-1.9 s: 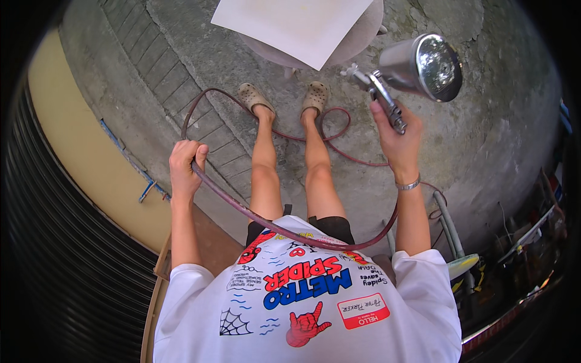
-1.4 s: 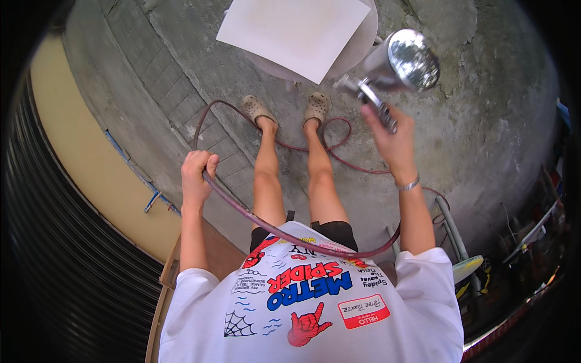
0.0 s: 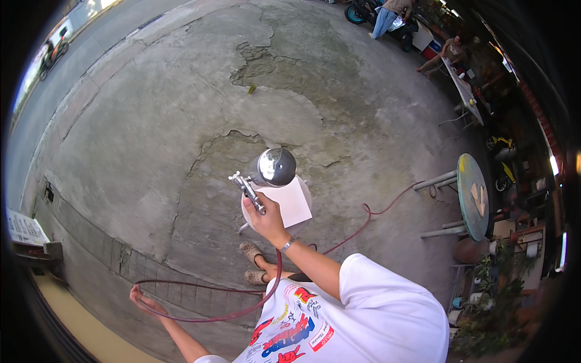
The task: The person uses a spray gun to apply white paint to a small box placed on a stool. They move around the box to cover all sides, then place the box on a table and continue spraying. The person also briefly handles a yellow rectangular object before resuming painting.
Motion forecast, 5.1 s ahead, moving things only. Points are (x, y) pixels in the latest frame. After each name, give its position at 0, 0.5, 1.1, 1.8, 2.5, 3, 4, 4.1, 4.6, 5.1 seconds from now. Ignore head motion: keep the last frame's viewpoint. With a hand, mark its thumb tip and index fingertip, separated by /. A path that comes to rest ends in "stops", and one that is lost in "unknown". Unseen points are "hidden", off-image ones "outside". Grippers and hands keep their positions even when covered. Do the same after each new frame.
silver spray gun with paint cup: (263, 176) (274, 158) (293, 205) (289, 204) (286, 216) (271, 174) (302, 233) (317, 217) (318, 180) (271, 194)
long maroon air hose: (227, 318) (250, 297) (261, 312) (266, 314) (264, 318) (265, 303) (262, 332) (261, 326) (254, 297) (231, 308)
left hand: (133, 294)/(134, 287) (169, 258)/(171, 263) (194, 263)/(195, 267) (197, 271)/(198, 275) (199, 271)/(200, 274) (191, 276)/(194, 279) (195, 275)/(197, 278) (193, 271)/(195, 274) (193, 252)/(193, 257) (187, 245)/(188, 251)
right hand: (243, 201)/(250, 199) (258, 178)/(262, 180) (282, 222)/(287, 225) (278, 220)/(284, 223) (277, 235)/(283, 237) (259, 193)/(266, 193) (291, 248)/(294, 253) (304, 231)/(305, 239) (305, 191)/(308, 201) (258, 210)/(262, 215)

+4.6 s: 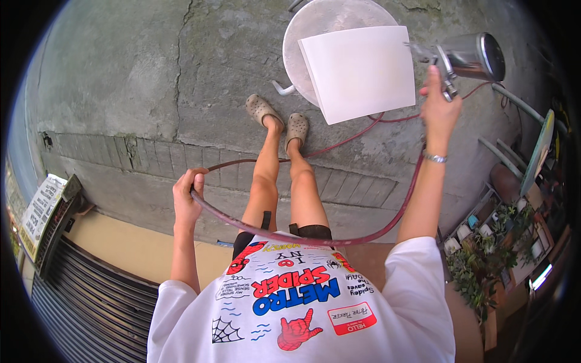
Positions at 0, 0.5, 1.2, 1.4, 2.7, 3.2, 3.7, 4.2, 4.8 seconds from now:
silver spray gun with paint cup: (458, 60) (372, 61) (471, 66) (482, 94) (480, 109) (391, 96) (439, 91) (484, 207) (492, 272)
long maroon air hose: (309, 241) (276, 270) (296, 230) (291, 228) (289, 232) (249, 263) (260, 237) (305, 234) (392, 254)
left hand: (201, 171)/(203, 174) (187, 162)/(193, 164) (199, 161)/(201, 163) (195, 159)/(197, 161) (194, 152)/(197, 154) (194, 148)/(197, 151) (200, 158)/(200, 161) (238, 190)/(228, 187) (405, 168)/(390, 159)
right hand: (430, 68)/(424, 83) (336, 95)/(341, 103) (443, 65)/(434, 79) (457, 79)/(442, 89) (453, 91)/(437, 99) (353, 114)/(353, 123) (413, 97)/(404, 97) (478, 198)/(465, 191) (492, 265)/(485, 258)

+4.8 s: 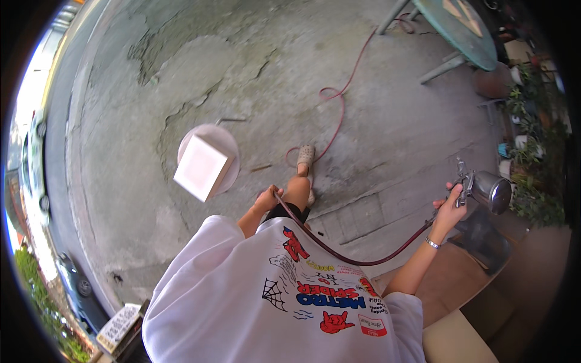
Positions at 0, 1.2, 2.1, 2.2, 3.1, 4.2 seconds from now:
silver spray gun with paint cup: (479, 189) outside outside outside outside hidden
long maroon air hose: (350, 261) (297, 35) outside outside outside hidden
left hand: (283, 190)/(277, 191) outside outside outside outside unknown
right hand: (460, 183)/(451, 185) outside outside outside outside (468, 3)/(465, 3)

